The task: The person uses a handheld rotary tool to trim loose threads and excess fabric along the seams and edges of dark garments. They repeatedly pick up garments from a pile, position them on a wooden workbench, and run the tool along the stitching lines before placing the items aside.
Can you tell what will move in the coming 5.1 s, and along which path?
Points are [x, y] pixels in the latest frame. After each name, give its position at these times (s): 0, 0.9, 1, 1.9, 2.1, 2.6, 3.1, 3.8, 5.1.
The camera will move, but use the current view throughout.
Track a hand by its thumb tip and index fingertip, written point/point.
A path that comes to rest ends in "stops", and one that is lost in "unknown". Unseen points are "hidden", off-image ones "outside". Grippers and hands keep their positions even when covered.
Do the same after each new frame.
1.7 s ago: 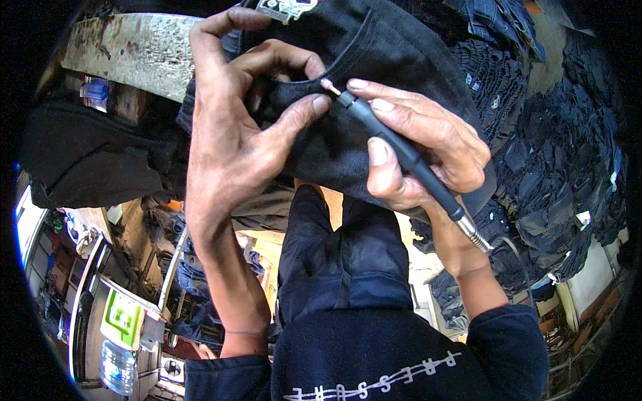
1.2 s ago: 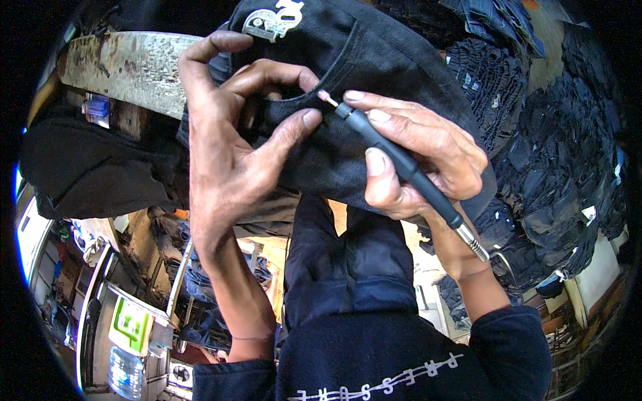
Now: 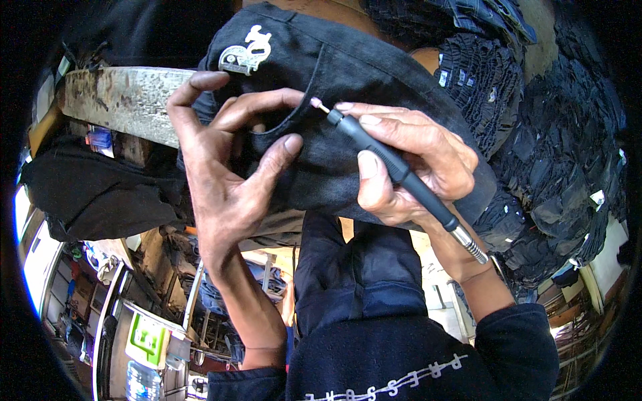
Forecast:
black pen-style rotary tool: [394, 168] [425, 136] [432, 135] [398, 163] [401, 162] [406, 155] [406, 149] [410, 143] [448, 184]
black denim shorts with white logo: [331, 125] [330, 130] [330, 130] [326, 134] [327, 135] [331, 131] [333, 127] [332, 126] [326, 140]
left hand: [303, 138]/[226, 71] [288, 137]/[219, 69] [285, 138]/[219, 68] [289, 136]/[223, 69] [291, 136]/[222, 70] [291, 136]/[224, 68] [287, 136]/[223, 73] [287, 137]/[226, 73] [220, 85]/[211, 56]
right hand: [364, 147]/[372, 117] [408, 133]/[414, 94] [412, 136]/[419, 95] [373, 150]/[371, 119] [374, 149]/[374, 117] [378, 139]/[376, 107] [377, 133]/[381, 102] [377, 128]/[381, 95] [408, 146]/[458, 123]

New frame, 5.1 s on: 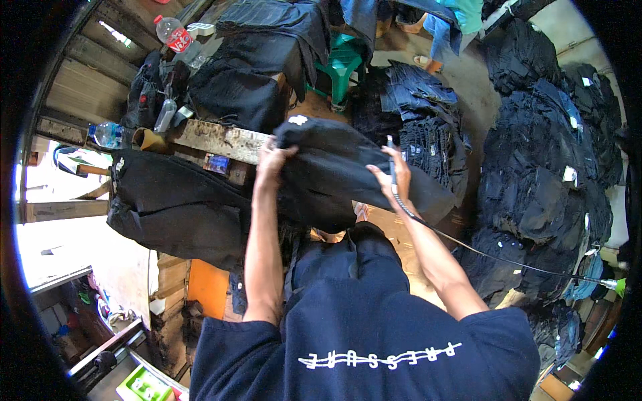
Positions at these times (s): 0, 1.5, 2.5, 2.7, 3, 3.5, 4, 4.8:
black pen-style rotary tool: [393, 178] [344, 162] [350, 163] [350, 162] [351, 158] [384, 155] [396, 175] [380, 165]
black denim shorts with white logo: [336, 168] [314, 167] [315, 169] [316, 168] [316, 168] [318, 167] [328, 170] [320, 169]
left hand: [296, 147]/[291, 137] [302, 139]/[275, 123] [301, 141]/[274, 125] unknown
right hand: [369, 166]/[384, 149] [331, 159]/[325, 148] [338, 160]/[333, 151] [337, 160]/[333, 151] [339, 155]/[333, 145] [371, 155]/[369, 150] [373, 175]/[377, 160] [364, 178]/[363, 159]

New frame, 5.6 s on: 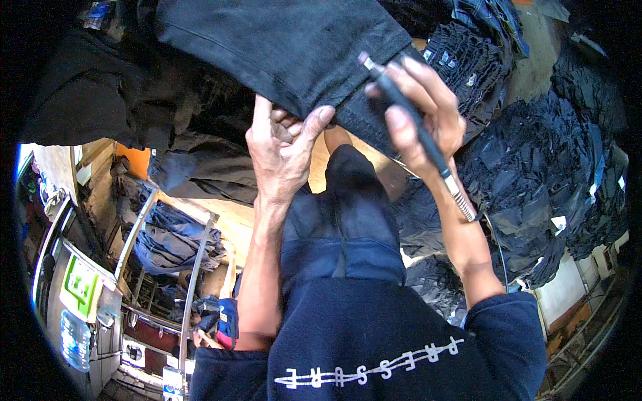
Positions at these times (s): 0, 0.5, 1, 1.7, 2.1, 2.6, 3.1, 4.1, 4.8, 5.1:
black pen-style rotary tool: [416, 122] [390, 156] [388, 157] [398, 151] [397, 152] [395, 152] [408, 140] [409, 140] [416, 131] [419, 128]
black denim shorts with white logo: [281, 45] [292, 56] [289, 58] [291, 59] [290, 57] [291, 58] [287, 53] stops
left hand: [328, 110]/[286, 71] [320, 114]/[287, 75] [321, 113]/[286, 74] [322, 113]/[283, 73] [321, 114]/[283, 75] [321, 114]/[281, 73] [302, 111]/[297, 101] stops
right hand: [388, 103]/[391, 70] [368, 143]/[364, 122] [366, 143]/[363, 121] [377, 130]/[374, 111] [376, 133]/[374, 113] [375, 134]/[370, 115] [388, 121]/[387, 100] [390, 121]/[387, 100] [399, 112]/[400, 92] [400, 110]/[404, 89]

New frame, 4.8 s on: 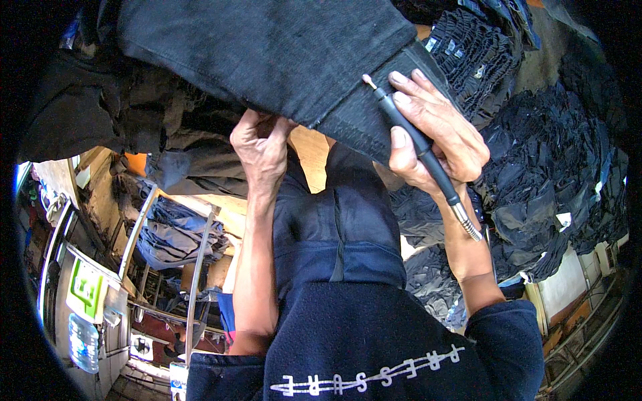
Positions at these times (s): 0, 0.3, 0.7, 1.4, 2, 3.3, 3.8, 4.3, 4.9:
black pen-style rotary tool: [418, 144] [422, 141] [427, 137] [442, 135] [477, 130] [598, 158] [412, 119] [265, 43] [234, 72]
black denim shorts with white logo: [266, 50] [267, 51] [267, 50] [258, 42] [240, 3] [465, 97] [272, 18] [218, 0] outside
left hand: [285, 115]/[281, 106] [285, 115]/[281, 105] [285, 115]/[281, 110] [292, 117]/[286, 108] [121, 39]/[88, 45] [394, 8]/outside unknown
right hand: [399, 119]/[400, 97] [400, 117]/[404, 93] [412, 115]/[412, 83] [437, 106]/[446, 72] [451, 70]/[469, 62] [601, 121]/[605, 121] [353, 88]/[366, 65] [227, 33]/[211, 1] [214, 67]/[196, 40]

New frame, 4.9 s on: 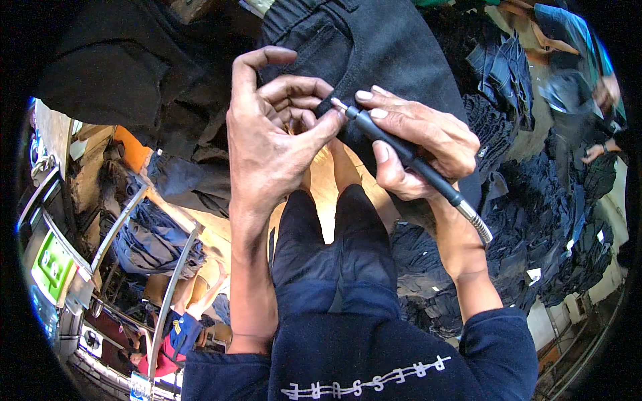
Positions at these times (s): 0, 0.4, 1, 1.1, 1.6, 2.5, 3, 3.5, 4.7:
black pen-style rotary tool: [404, 153] [406, 152] [410, 145] [410, 144] [412, 140] [415, 132] [416, 124] [415, 119] [456, 213]
black denim shorts with white logo: [381, 70] [380, 68] [378, 68] [379, 68] [375, 65] [375, 60] [371, 63] [371, 68] [398, 104]
left hand: [338, 114]/[291, 55] [339, 113]/[284, 55] [341, 112]/[282, 57] [341, 112]/[281, 57] [341, 112]/[280, 58] [340, 115]/[281, 66] [345, 118]/[286, 67] [338, 119]/[290, 74] [392, 72]/[371, 32]
right hand: [380, 137]/[378, 108] [381, 131]/[377, 102] [387, 127]/[382, 96] [388, 126]/[383, 96] [388, 121]/[386, 93] [393, 111]/[394, 85] [395, 106]/[401, 80] [392, 103]/[401, 75] [428, 202]/[460, 190]

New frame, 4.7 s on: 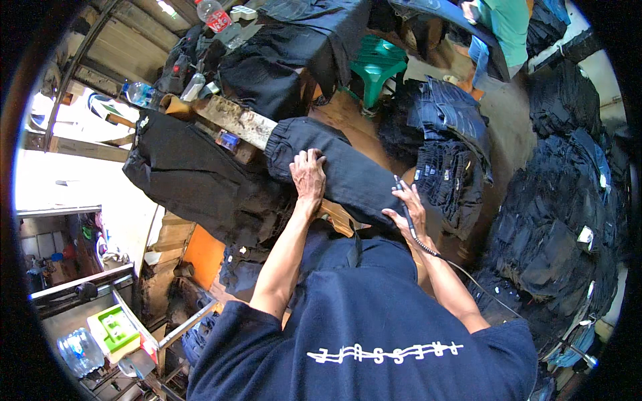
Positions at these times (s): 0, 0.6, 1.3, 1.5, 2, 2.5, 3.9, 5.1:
black pen-style rotary tool: [405, 209] [350, 195] [357, 178] [385, 185] [393, 169] [376, 208] [376, 215] [380, 205]
black denim shorts with white logo: [336, 170] [308, 160] [306, 156] [305, 161] [323, 170] [330, 182] [335, 190] [332, 184]
left hand: [330, 159]/[314, 148] [269, 132]/[264, 127] [296, 146]/[292, 125] [346, 171]/[334, 146] [343, 194]/[315, 193] [344, 204]/[327, 200] [343, 207]/[326, 202] [335, 206]/[330, 203]
right hand: [385, 211]/[394, 193] [330, 192]/[338, 171] [337, 180]/[341, 159] [358, 184]/[363, 164] [368, 163]/[372, 148] [366, 205]/[364, 193] [368, 212]/[363, 202] [371, 202]/[367, 192]

